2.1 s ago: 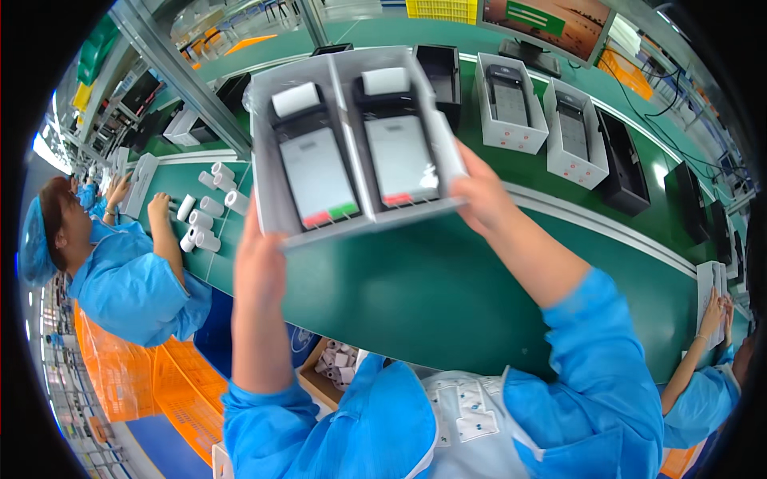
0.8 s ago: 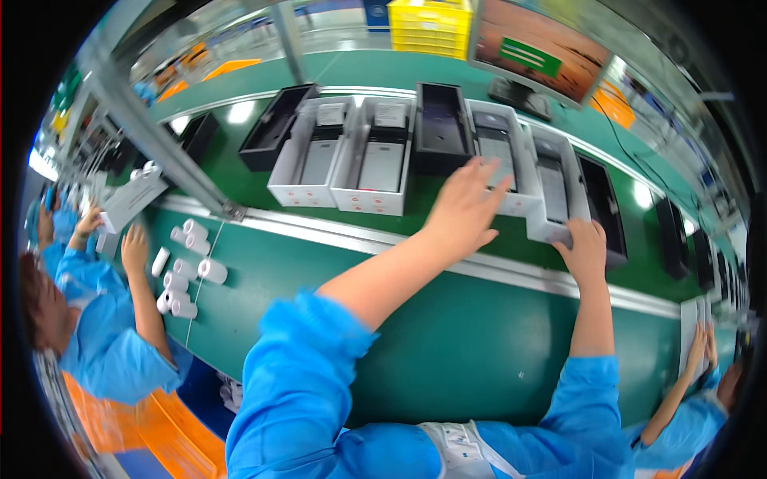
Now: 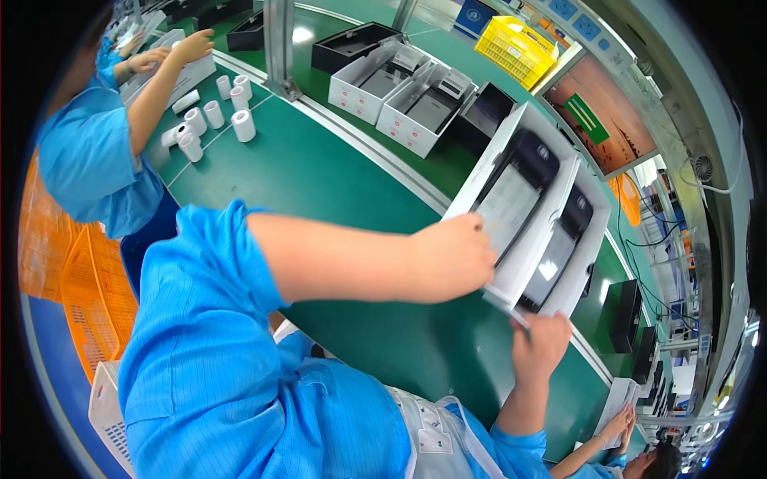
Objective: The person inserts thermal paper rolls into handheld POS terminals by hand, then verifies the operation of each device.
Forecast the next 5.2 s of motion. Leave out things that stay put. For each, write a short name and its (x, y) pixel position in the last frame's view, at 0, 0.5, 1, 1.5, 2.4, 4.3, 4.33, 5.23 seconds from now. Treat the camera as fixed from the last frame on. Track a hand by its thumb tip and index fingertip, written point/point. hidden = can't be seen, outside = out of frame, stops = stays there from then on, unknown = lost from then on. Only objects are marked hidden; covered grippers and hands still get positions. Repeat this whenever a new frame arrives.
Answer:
white box with POS terminal: (509, 204) (432, 286) (426, 295) (417, 297) (418, 304) (419, 296) stops
white box with POS terminal: (561, 249) (490, 318) (492, 331) (490, 329) stops
white thermal paper roll: (243, 126) (243, 126) (243, 126) (243, 126) (243, 126) (473, 294) (471, 296) (470, 303)
left hand: (465, 278)/(462, 275) (379, 366)/(387, 364) (463, 274)/(472, 261) (454, 274)/(466, 265) (472, 248)/(487, 244) (464, 320)/(491, 270) (458, 324)/(487, 277) (449, 336)/(489, 264)
right hand: (520, 324)/(527, 322) (452, 395)/(457, 392) (503, 286)/(500, 269) (490, 295)/(489, 283) (509, 282)/(494, 275) (475, 309)/(491, 299) (473, 313)/(486, 305) (474, 313)/(476, 307)

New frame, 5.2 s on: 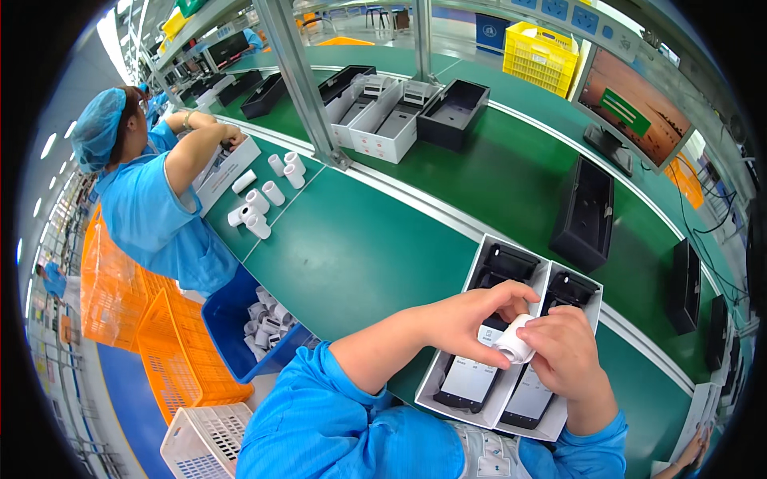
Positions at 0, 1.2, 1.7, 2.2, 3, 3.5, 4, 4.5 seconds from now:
white thermal paper roll: (516, 340) (567, 312) (569, 326) (573, 319) (583, 312) stops
white thermal paper roll: (258, 226) (258, 226) (258, 226) (258, 226) (473, 317) (508, 279) (493, 294) (516, 277)
left hand: (502, 373)/(536, 297) (547, 293)/(560, 295) (538, 317)/(548, 319) (315, 235)/(300, 211) (457, 322)/(480, 313) (481, 231)/(498, 199) (476, 273)/(491, 279) (462, 296)/(489, 276)
right hand: (525, 348)/(522, 343) (564, 330)/(564, 310) (580, 340)/(587, 294) (584, 328)/(592, 286) (544, 356)/(541, 271) (511, 288)/(514, 267) (499, 306)/(500, 297) (545, 324)/(547, 282)

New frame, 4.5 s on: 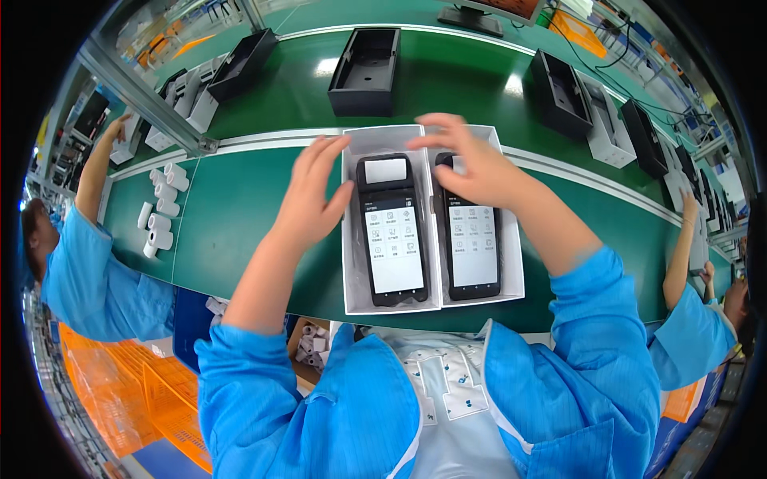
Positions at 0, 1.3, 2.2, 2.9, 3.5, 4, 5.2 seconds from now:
white box with POS terminal: (389, 222) (389, 196) (391, 197) (391, 197) (391, 197) (394, 184) (356, 62)
white box with POS terminal: (475, 218) (472, 186) (477, 190) (477, 190) (477, 190) (480, 182) (422, 60)
white box with POS terminal: (605, 122) (605, 122) (605, 122) (605, 122) (605, 122) (605, 122) (577, 96)
left hand: (347, 193)/(361, 162) (367, 231)/(355, 168) (310, 139)/(315, 108) (375, 275)/(386, 265) (339, 267)/(326, 199) (364, 269)/(354, 206) (352, 153)/(342, 119)
right hand: (441, 179)/(420, 139) (512, 197)/(498, 142) (517, 164)/(521, 157) (494, 238)/(501, 242) (493, 256)/(497, 262) (513, 262)/(513, 194) (571, 134)/(579, 121)

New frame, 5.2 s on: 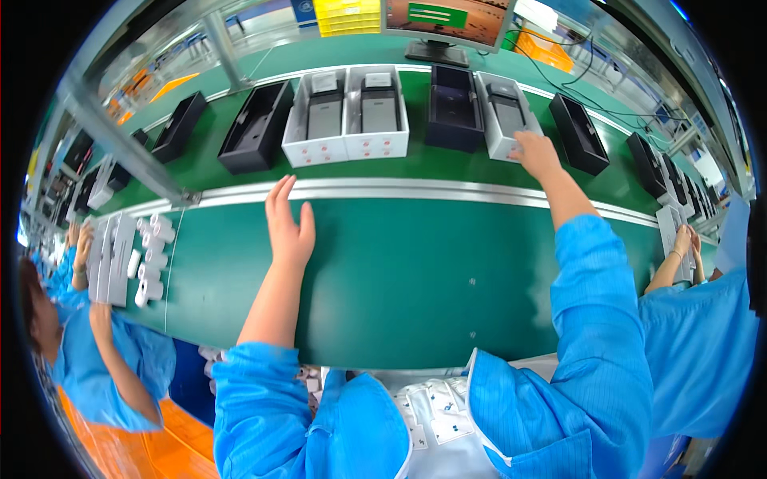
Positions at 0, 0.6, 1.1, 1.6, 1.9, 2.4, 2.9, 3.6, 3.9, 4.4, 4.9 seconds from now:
white box with POS terminal: (509, 116) (371, 243) (363, 282) (379, 285) (384, 286) (391, 286) (397, 293) stops
white thermal paper roll: (141, 297) (141, 297) (141, 297) (141, 297) (154, 286) (245, 265) (383, 220) (380, 223) (380, 228) (383, 235) (393, 229)
left hand: (304, 206)/(293, 178) (399, 288)/(356, 235) (361, 343)/(321, 285) (191, 291)/(162, 274) (164, 286)/(142, 282) (248, 273)/(226, 257) (389, 228)/(365, 211) (355, 216)/(361, 199) (357, 209)/(357, 198) stops
right hand: (511, 153)/(518, 139) (438, 317)/(447, 312) (392, 366)/(393, 343) (360, 246)/(357, 239) (374, 243)/(358, 245) (395, 222)/(383, 223) (387, 242)/(395, 208) (403, 229)/(400, 223) (406, 229)/(400, 226) (403, 235)/(396, 223) (413, 228)/(406, 211)

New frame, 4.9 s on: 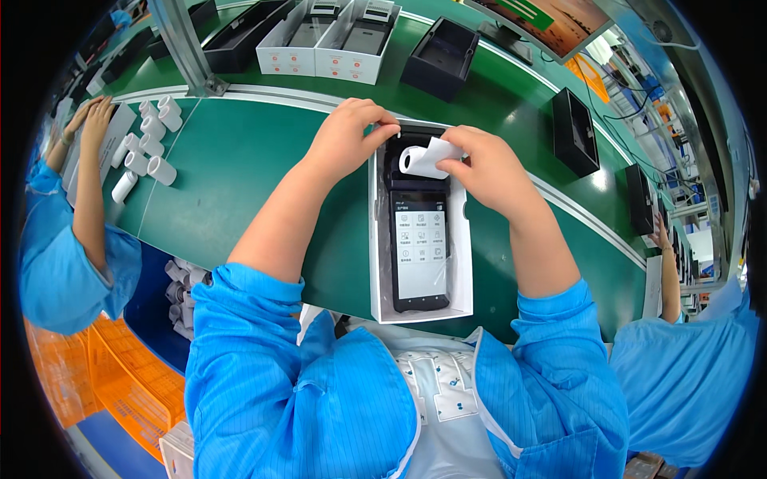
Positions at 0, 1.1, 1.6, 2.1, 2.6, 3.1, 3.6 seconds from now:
white thermal paper roll: (425, 160) (422, 170) (422, 170) (426, 173) (458, 179) stops
left hand: (392, 130)/(390, 125) (376, 169)/(392, 164) (366, 179)/(377, 177) (372, 174)/(388, 170) (377, 176)/(407, 147) (380, 141)/(378, 114) (384, 136)/(388, 117)
right hand: (443, 166)/(441, 148) (454, 185)/(433, 135) (461, 181)/(438, 144) (428, 179)/(422, 164) (437, 162)/(444, 154) (409, 183)/(404, 177) (423, 188)/(409, 178)

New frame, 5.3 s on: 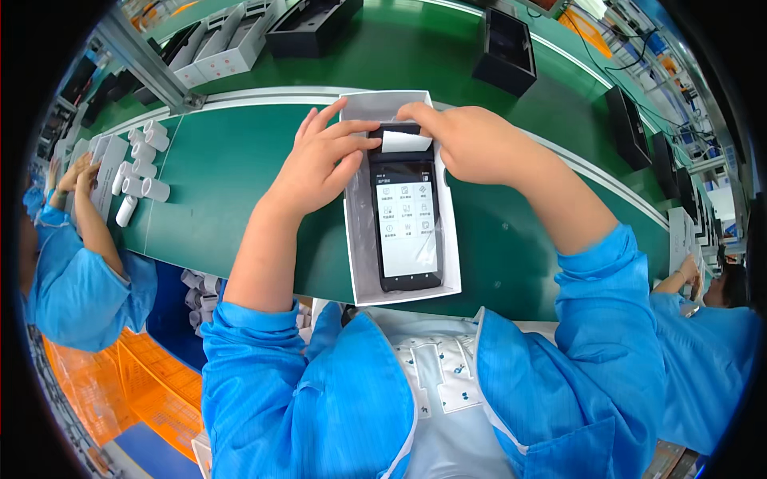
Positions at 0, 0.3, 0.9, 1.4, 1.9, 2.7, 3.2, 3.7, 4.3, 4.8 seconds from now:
white box with POS terminal: (400, 199) (398, 199) (398, 199) (398, 199) (398, 199) (398, 199) (392, 194) (329, 30) (328, 23) (328, 23)
left hand: (350, 155)/(371, 146) (336, 155)/(347, 120) (309, 158)/(311, 124) (312, 148)/(318, 117) (308, 143)/(313, 115) (310, 151)/(312, 121) (352, 179)/(341, 116) (255, 143)/(242, 141) (265, 142)/(241, 131) (250, 149)/(227, 137)
right hand: (442, 140)/(409, 119) (447, 182)/(422, 165) (443, 252)/(424, 254) (425, 210)/(429, 193) (426, 268)/(415, 264) (430, 267)/(404, 259) (431, 302)/(424, 284) (332, 94)/(335, 82) (367, 63)/(391, 16) (559, 118)/(585, 94)

